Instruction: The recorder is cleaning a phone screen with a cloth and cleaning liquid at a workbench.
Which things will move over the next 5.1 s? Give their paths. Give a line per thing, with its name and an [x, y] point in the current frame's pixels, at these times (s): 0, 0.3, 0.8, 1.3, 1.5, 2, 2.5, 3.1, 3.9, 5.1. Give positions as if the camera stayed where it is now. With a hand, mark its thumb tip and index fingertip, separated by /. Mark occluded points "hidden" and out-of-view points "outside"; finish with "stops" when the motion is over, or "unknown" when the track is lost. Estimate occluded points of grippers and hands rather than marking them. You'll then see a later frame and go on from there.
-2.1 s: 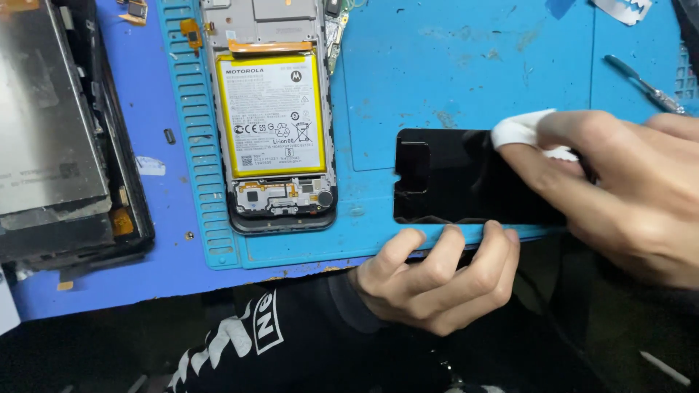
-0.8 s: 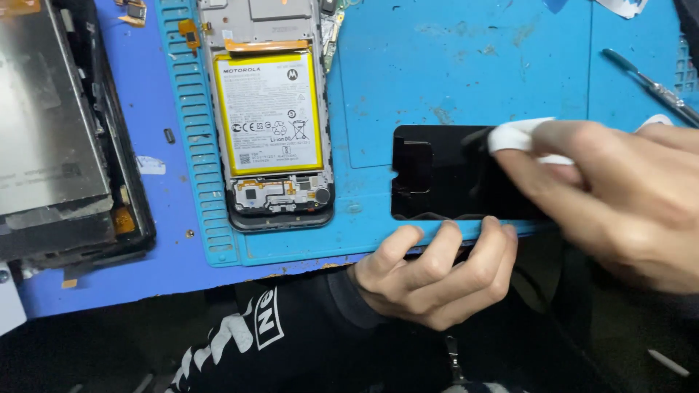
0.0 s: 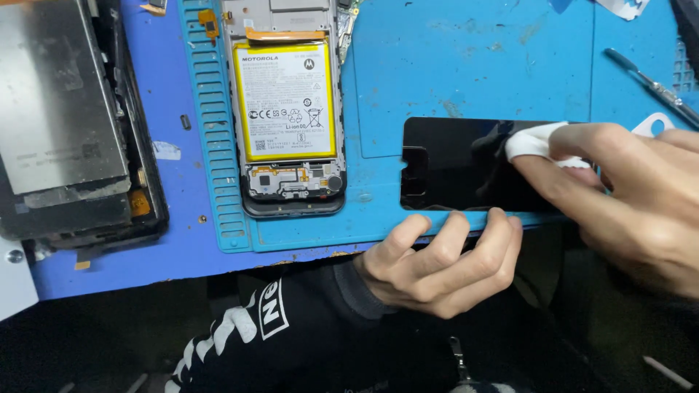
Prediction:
white cleaning cloth: [535, 142] [511, 137] [498, 136] [493, 134] [530, 136] [544, 137] [508, 130] [547, 138] [542, 136] [533, 125]
left hand: [485, 240]/[497, 224] [482, 240]/[500, 224] [479, 239]/[493, 224] [481, 241]/[493, 229] [477, 238]/[494, 227] [489, 241]/[505, 223] [490, 240]/[508, 223] [465, 223]/[470, 111] [465, 218]/[434, 138] [471, 216]/[438, 136]
right hand: [570, 181]/[521, 154] [555, 170]/[499, 151] [544, 175]/[486, 151] [530, 179]/[476, 144] [560, 168]/[516, 143] [592, 173]/[533, 144] [544, 161]/[498, 133] [578, 176]/[534, 146] [570, 166]/[526, 141] [558, 162]/[515, 128]

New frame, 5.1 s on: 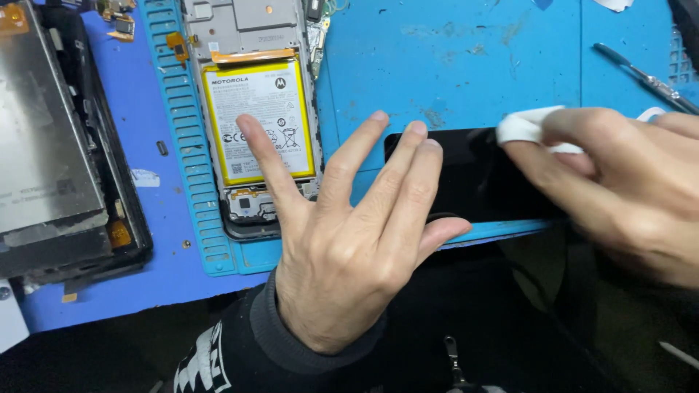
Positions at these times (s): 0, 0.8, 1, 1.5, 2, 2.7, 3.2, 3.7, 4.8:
white cleaning cloth: [526, 127] [561, 123] [556, 126] [536, 126] [514, 127] [541, 128] [540, 125] [560, 131] [543, 128]
right hand: [554, 164]/[507, 130] [590, 148]/[545, 128] [600, 153]/[544, 131] [579, 172]/[520, 131] [550, 166]/[500, 139] [597, 172]/[528, 143] [557, 161]/[522, 144] [589, 176]/[545, 143] [591, 168]/[528, 146]

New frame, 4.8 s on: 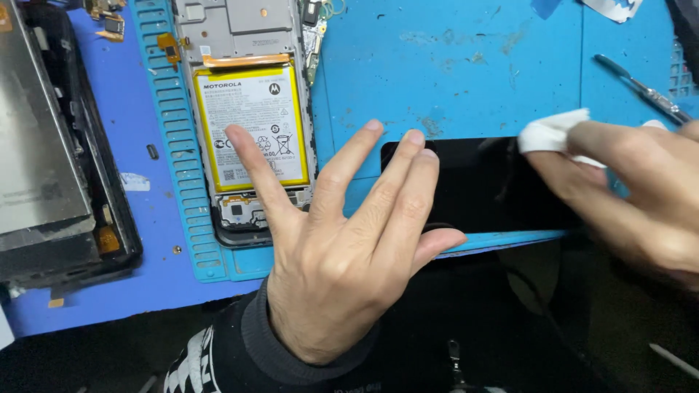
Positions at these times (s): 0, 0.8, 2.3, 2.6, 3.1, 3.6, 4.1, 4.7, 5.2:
white cleaning cloth: [549, 133] [544, 134] [536, 135] [532, 141] [550, 141] [538, 137] [547, 137] [553, 134] [543, 132]
left hand: [466, 235]/[420, 153] [462, 235]/[418, 155] [461, 238]/[421, 156] [458, 236]/[417, 153] [457, 236]/[419, 152] [455, 236]/[421, 150] stops
right hand: [597, 175]/[533, 152] [607, 166]/[536, 141] [587, 166]/[525, 144] [600, 176]/[537, 141] [611, 176]/[543, 146] [588, 176]/[523, 145] [602, 159]/[532, 137] [621, 169]/[552, 142] [594, 180]/[527, 139]

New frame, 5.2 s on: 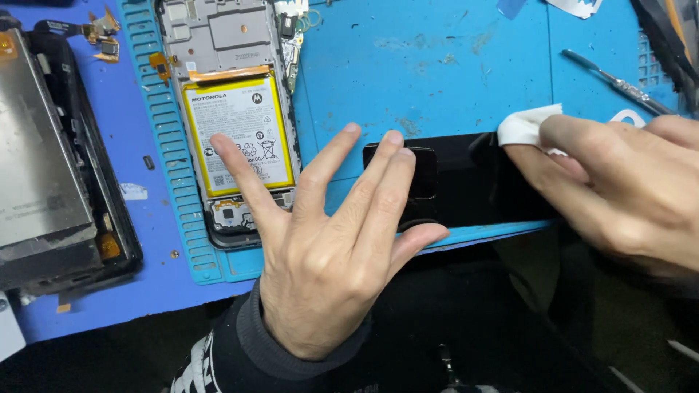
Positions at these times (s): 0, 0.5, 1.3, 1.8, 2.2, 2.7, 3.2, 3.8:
white cleaning cloth: [525, 127] [539, 124] [569, 126] [495, 129] [542, 122] [530, 128] [525, 123] [537, 123]
right hand: [578, 171]/[510, 134] [590, 158]/[528, 125] [603, 165]/[550, 136] [529, 167]/[478, 138] [626, 147]/[572, 123] [593, 174]/[525, 138] [573, 158]/[510, 127] [588, 155]/[522, 127]

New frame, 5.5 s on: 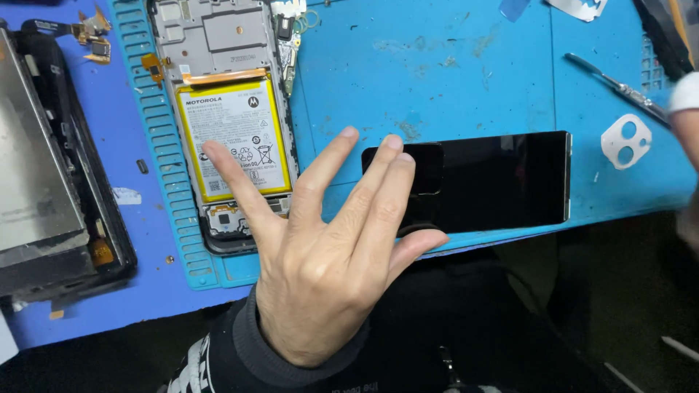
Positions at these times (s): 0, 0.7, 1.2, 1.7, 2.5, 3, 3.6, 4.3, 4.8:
white cleaning cloth: hidden [504, 215] [397, 311] [380, 245] [391, 329] [379, 344] [380, 387] [371, 352] [403, 334]
left hand: [441, 238]/[399, 157] [439, 297]/[435, 235] [427, 390]/[375, 351] [299, 251]/[314, 220] [340, 319]/[378, 309] [330, 367]/[308, 359] outside/[414, 375] outside/[398, 370] outside/[365, 271]

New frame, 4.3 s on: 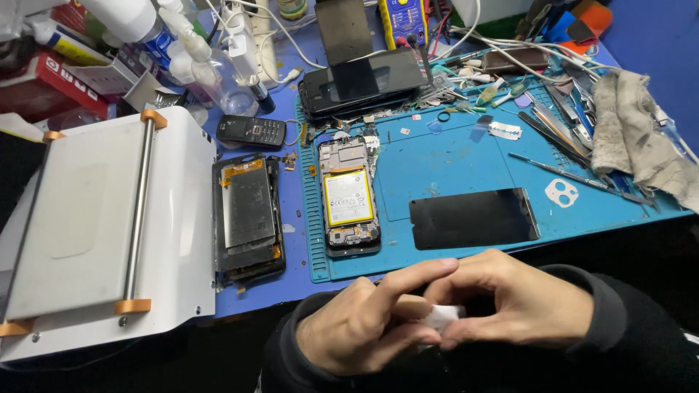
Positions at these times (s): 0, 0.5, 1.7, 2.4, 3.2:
white cleaning cloth: [439, 320] [457, 304] [414, 262] [422, 294] [490, 219]
left hand: [431, 339]/[440, 256] [439, 363]/[422, 222] [415, 275]/[418, 258] [442, 330]/[416, 251] [437, 324]/[438, 311]
right hand: [449, 345]/[436, 318] [477, 300]/[474, 290] [443, 272]/[419, 236] [450, 311]/[445, 295] [532, 215]/[528, 205]

